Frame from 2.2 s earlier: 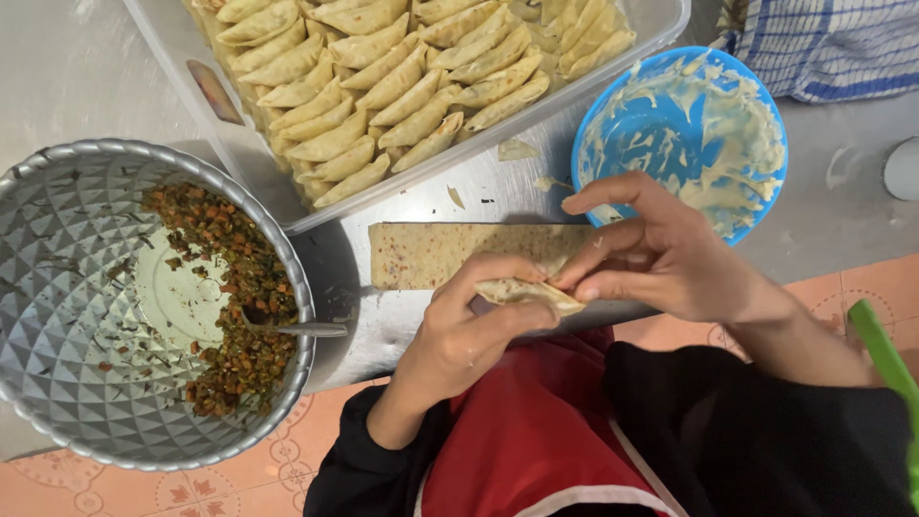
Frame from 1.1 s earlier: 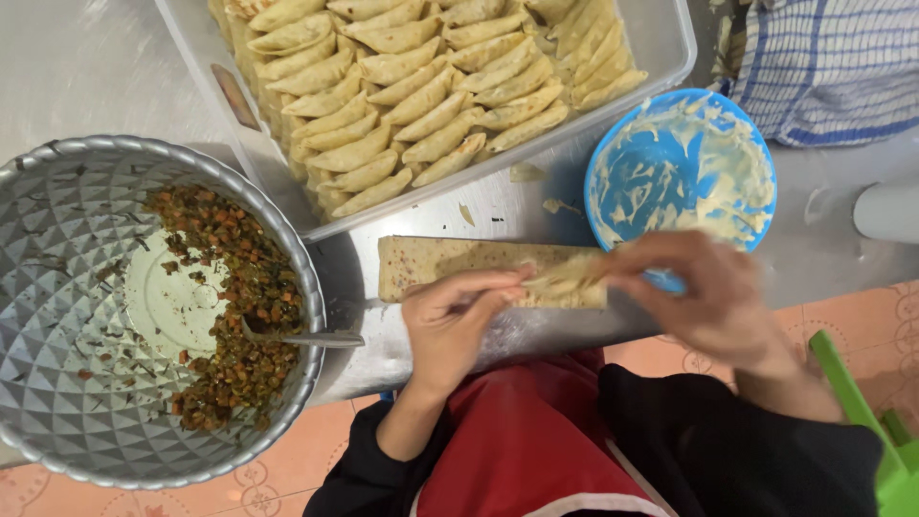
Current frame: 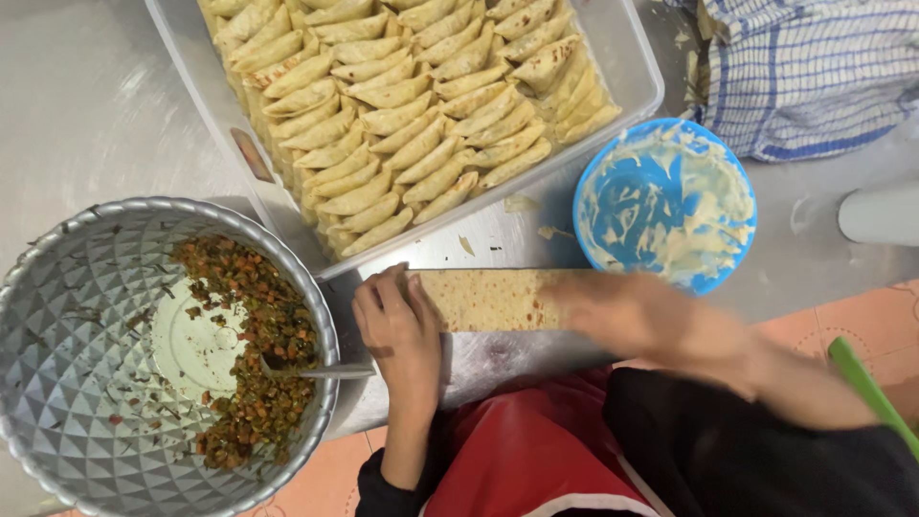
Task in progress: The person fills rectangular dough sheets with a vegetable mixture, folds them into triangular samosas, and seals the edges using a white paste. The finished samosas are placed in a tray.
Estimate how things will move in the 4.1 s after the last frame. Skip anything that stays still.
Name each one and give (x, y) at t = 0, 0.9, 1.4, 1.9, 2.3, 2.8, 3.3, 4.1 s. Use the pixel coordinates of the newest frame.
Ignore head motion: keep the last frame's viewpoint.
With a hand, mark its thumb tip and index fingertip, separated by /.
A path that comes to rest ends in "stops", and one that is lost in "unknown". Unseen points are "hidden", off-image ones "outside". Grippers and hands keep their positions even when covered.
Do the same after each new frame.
dough sheet samosa wrapper: (500, 299) (491, 325) (550, 308) (480, 333) (500, 316) (481, 378) (400, 398) outside
metal spoon: (316, 372) (316, 372) (316, 372) (316, 372) (316, 372) (316, 372) (316, 372) (232, 385)
left hand: (414, 279)/(400, 265) (494, 341)/(466, 277) (440, 353)/(420, 334) (491, 329)/(472, 326) (468, 337)/(462, 304) (453, 372)/(445, 352) (440, 435)/(423, 388) outside
right hand: (577, 299)/(546, 264) (500, 293)/(508, 264) (683, 247)/(705, 227) (527, 306)/(552, 278) (539, 298)/(575, 235) (527, 339)/(538, 265) (509, 347)/(549, 310) (276, 401)/(225, 384)

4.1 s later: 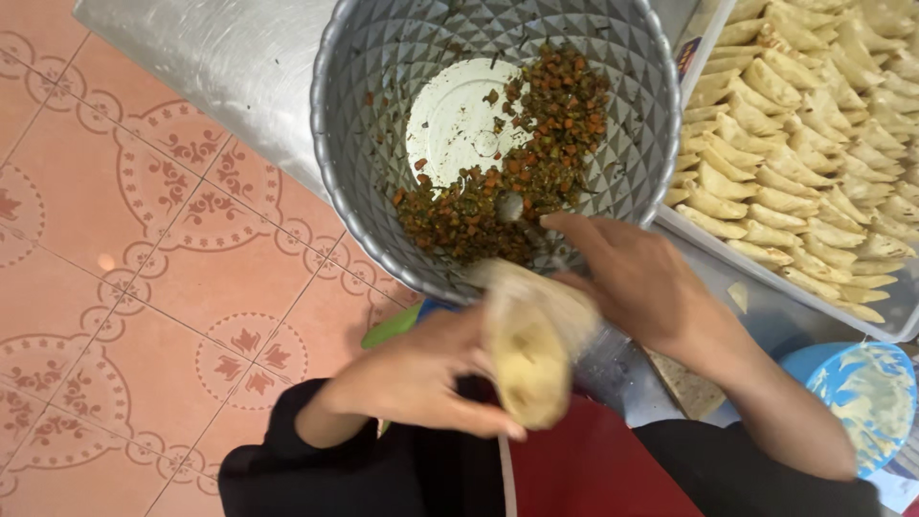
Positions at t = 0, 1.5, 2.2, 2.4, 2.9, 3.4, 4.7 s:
dough sheet samosa wrapper: (531, 345) (502, 197) (466, 194) (564, 265) (716, 342) (722, 358) (751, 428)
metal spoon: (517, 211) (624, 202) (557, 146) stops
left hand: (511, 432)/(539, 351) (522, 249)/(495, 195) (524, 246)/(499, 202) (577, 303)/(582, 252) (698, 375)/(734, 341) (729, 395)/(724, 350) (725, 418)/(756, 419)
right hand: (576, 269)/(563, 216) (675, 242)/(697, 236) (644, 264)/(647, 244) (597, 314)/(613, 266) (699, 387)/(705, 333) (737, 392)/(735, 358) (772, 408)/(790, 368)

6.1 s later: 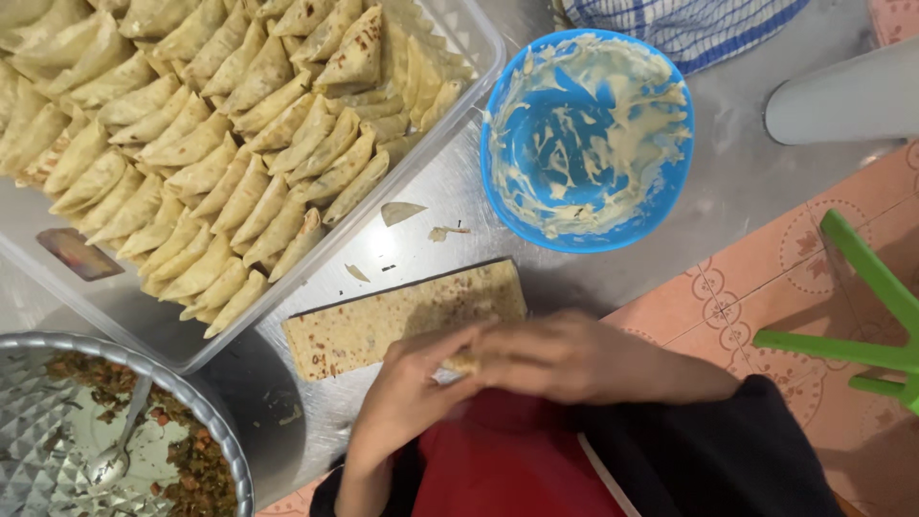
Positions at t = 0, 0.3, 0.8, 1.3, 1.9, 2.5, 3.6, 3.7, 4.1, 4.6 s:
dough sheet samosa wrapper: (462, 360) (449, 319) (432, 326) (451, 291) (456, 307) (463, 344) (428, 338) (424, 340) (416, 321) (457, 350)
blue bowl of white paste: (586, 141) (586, 141) (606, 139) (541, 172) (503, 201) stops
left hand: (482, 376)/(478, 316) (467, 349)/(433, 316) (461, 355)/(426, 317) (475, 319)/(444, 280) (479, 340)/(445, 280) (481, 383)/(453, 311) (422, 379)/(405, 286) (417, 376)/(394, 281) (403, 378)/(384, 279) (461, 404)/(448, 318)
right hand: (517, 363)/(495, 343) (584, 142)/(617, 90) (601, 141)/(620, 109) (635, 150)/(589, 156) (500, 380)/(453, 321) (524, 226)/(465, 262) (465, 392)/(456, 339) (457, 398)/(453, 348) (498, 359)/(479, 337) (465, 285)/(431, 325)

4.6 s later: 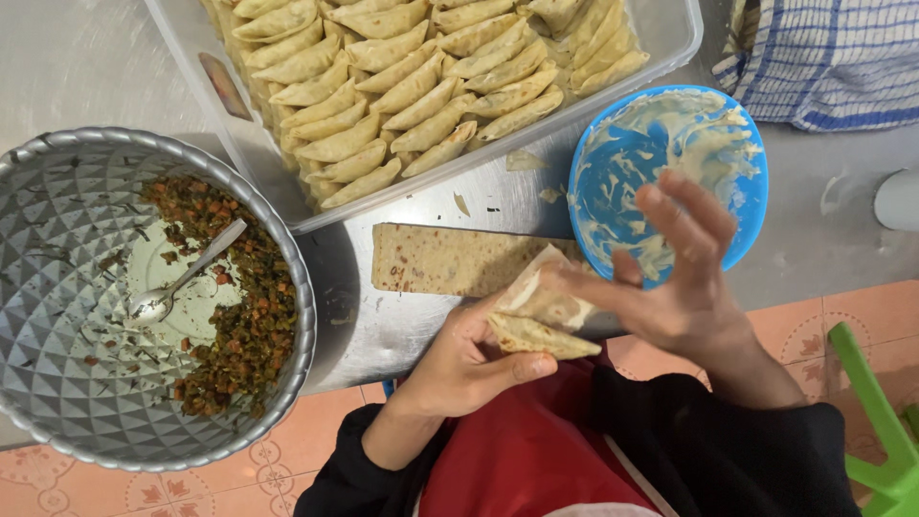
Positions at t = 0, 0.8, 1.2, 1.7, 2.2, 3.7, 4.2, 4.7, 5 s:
dough sheet samosa wrapper: (543, 313) (575, 326) (544, 258) outside outside stops
dough sheet samosa wrapper: (467, 261) (467, 261) (467, 261) (467, 261) (468, 262) (549, 270) (500, 314) (492, 329) (458, 289)
left hand: (548, 359)/(554, 278) (546, 350)/(560, 291) (506, 286)/(498, 266) (421, 264)/(374, 228) (406, 256)/(386, 227) (576, 303)/(572, 282) (515, 363)/(517, 345) (465, 342)/(461, 318) (403, 333)/(414, 310)
right hand: (591, 249)/(551, 274) (606, 299)/(623, 250) (602, 252)/(625, 217) outside (581, 258)/(541, 224) (576, 299)/(590, 256) (553, 342)/(567, 279) (554, 319)/(565, 301) (547, 271)/(545, 263)

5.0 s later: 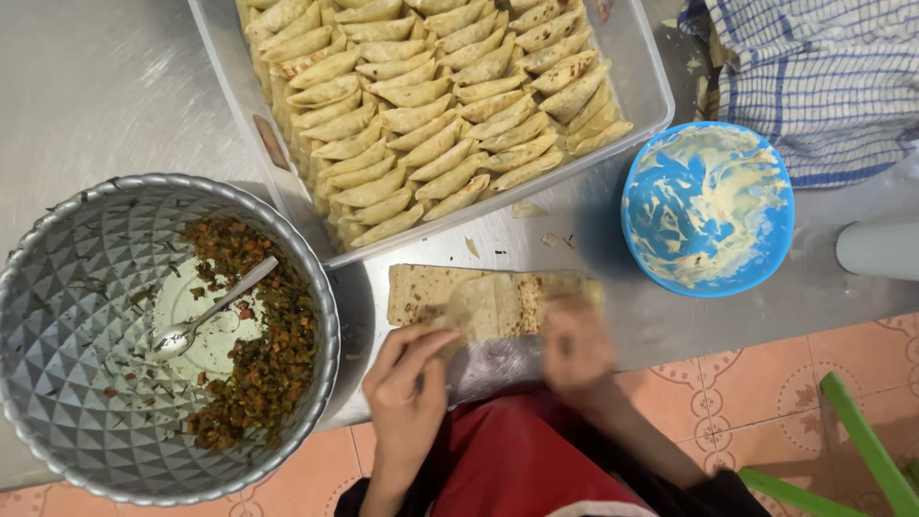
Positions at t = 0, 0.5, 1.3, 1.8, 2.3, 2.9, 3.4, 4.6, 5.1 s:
dough sheet samosa wrapper: (485, 309) (360, 432) (578, 294) (536, 329) (448, 360) (369, 471) outside (457, 386) (503, 384)
left hand: (424, 359)/(436, 336) (405, 451)/(396, 426) (517, 329)/(517, 303) (499, 361)/(496, 349) (451, 375)/(440, 343) (414, 433)/(407, 395) (365, 479)/(338, 468) (372, 452)/(371, 441) (423, 432)/(428, 415)
right hand: (555, 306)/(554, 297) (482, 315)/(510, 256) (585, 302)/(629, 247) (586, 336)/(623, 276) (529, 342)/(550, 265) (482, 365)/(491, 306) (447, 389)/(460, 343) (506, 309)/(526, 277) (541, 310)/(573, 277)

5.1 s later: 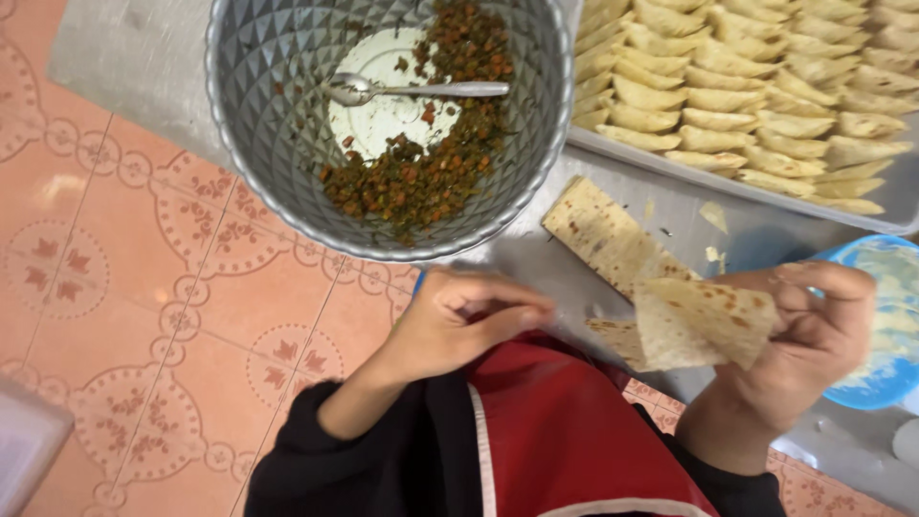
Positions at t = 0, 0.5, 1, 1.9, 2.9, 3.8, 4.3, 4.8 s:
dough sheet samosa wrapper: (696, 323) (685, 296) (689, 284) (692, 278) (603, 316) (238, 111) (278, 109) (397, 101)
metal spoon: (416, 89) (416, 89) (416, 89) (416, 89) (416, 89) (427, 121) (468, 108) (475, 115)
left hand: (523, 317)/(539, 306) (394, 245)/(314, 240) (423, 287)/(299, 287) (433, 267)/(406, 234) (543, 310)/(556, 294) (306, 139)/(263, 96) (329, 144)/(283, 87) (437, 157)/(394, 91)
right hand: (725, 291)/(790, 284) (705, 285)/(765, 265) (703, 272)/(765, 246) (705, 266)/(762, 238) (647, 294)/(654, 251) (496, 75)/(450, 78) (509, 86)/(514, 78) (572, 132)/(568, 153)

